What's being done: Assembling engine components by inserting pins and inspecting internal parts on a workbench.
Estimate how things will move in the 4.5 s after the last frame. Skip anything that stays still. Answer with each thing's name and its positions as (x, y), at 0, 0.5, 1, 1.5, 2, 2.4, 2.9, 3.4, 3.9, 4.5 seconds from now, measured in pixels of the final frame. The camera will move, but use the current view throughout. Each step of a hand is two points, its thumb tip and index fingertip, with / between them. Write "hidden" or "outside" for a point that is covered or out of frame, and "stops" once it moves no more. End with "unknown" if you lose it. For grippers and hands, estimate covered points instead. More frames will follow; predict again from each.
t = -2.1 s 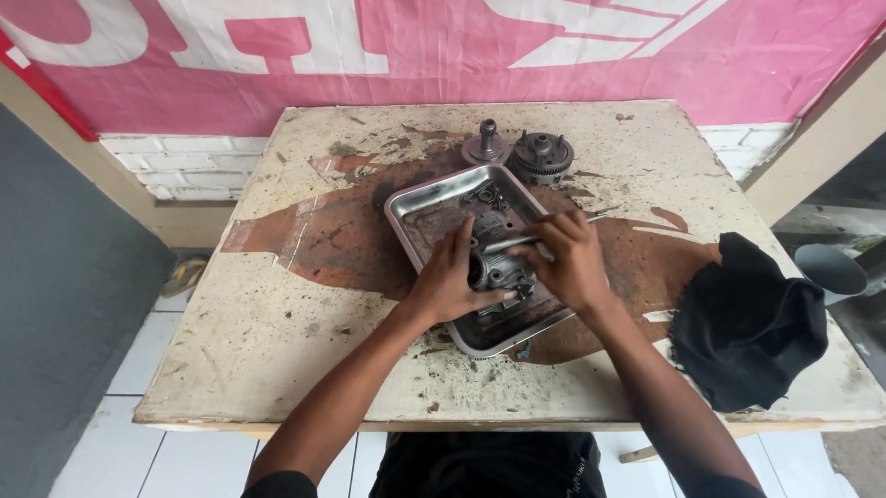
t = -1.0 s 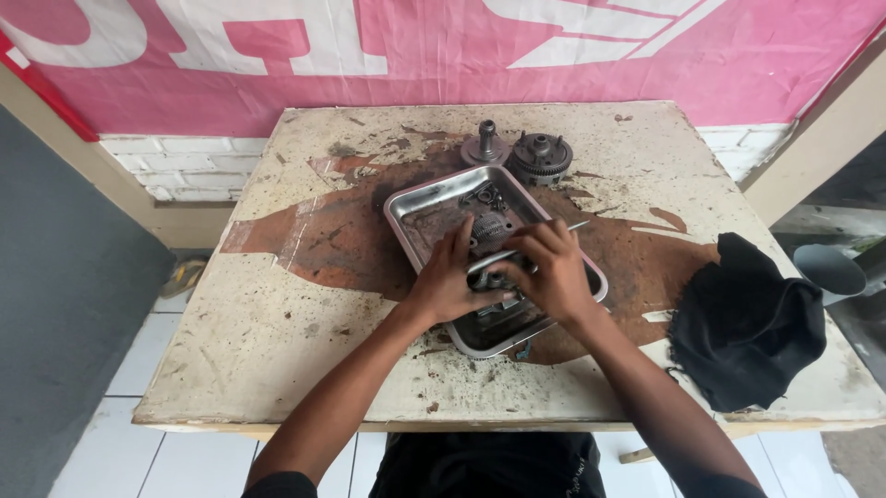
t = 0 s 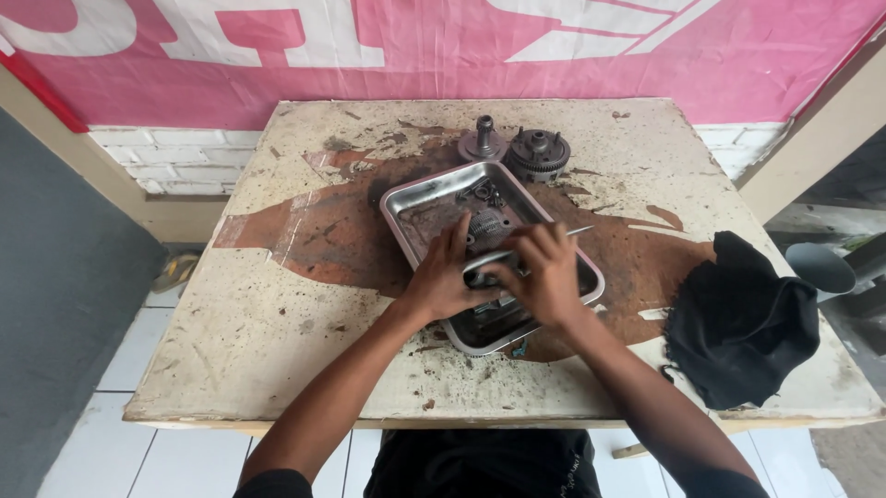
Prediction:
long metal rod tool: (527, 246) (559, 228) (567, 221) (547, 231) (524, 244) (528, 241) (554, 232) (558, 225) stops
right hand: (484, 265)/(503, 249) (513, 242)/(535, 229) (522, 234)/(545, 222) (502, 247)/(527, 231) (481, 260)/(503, 245) (486, 256)/(508, 242) (503, 247)/(525, 233) (510, 238)/(535, 226) stops

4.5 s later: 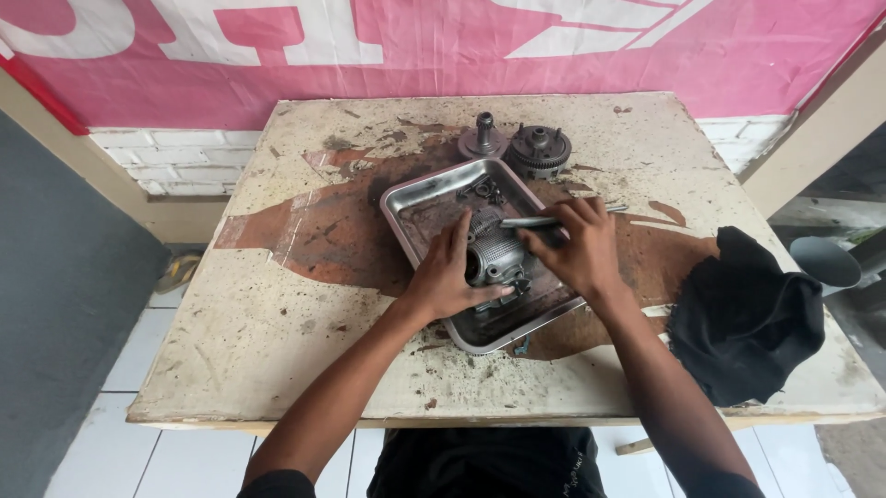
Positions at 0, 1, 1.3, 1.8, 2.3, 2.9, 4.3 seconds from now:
long metal rod tool: (562, 217) (533, 236) (557, 225) (561, 224) (566, 218) (571, 217) (532, 239)
left hand: (510, 287)/(469, 205) (510, 285)/(472, 204) (511, 288)/(471, 204) (510, 288)/(470, 205) (509, 286)/(468, 205) (509, 289)/(470, 205) (493, 367)/(454, 303)
right hand: (517, 237)/(537, 221) (491, 257)/(512, 238) (508, 246)/(530, 229) (516, 240)/(536, 224) (519, 238)/(539, 221) (524, 235)/(544, 220) (487, 261)/(507, 237)

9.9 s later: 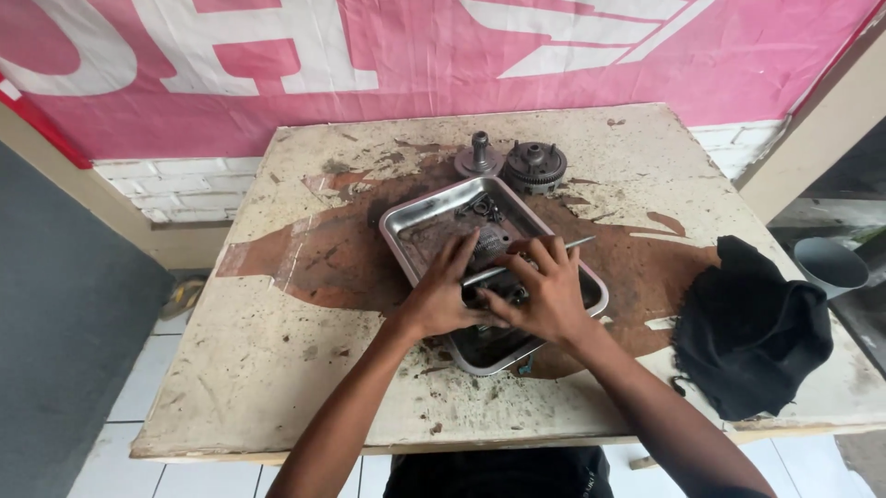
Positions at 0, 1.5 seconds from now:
long metal rod tool: (527, 261) (553, 244)
left hand: (506, 328)/(477, 225) (509, 307)/(478, 227)
right hand: (481, 290)/(499, 267) (497, 268)/(521, 246)

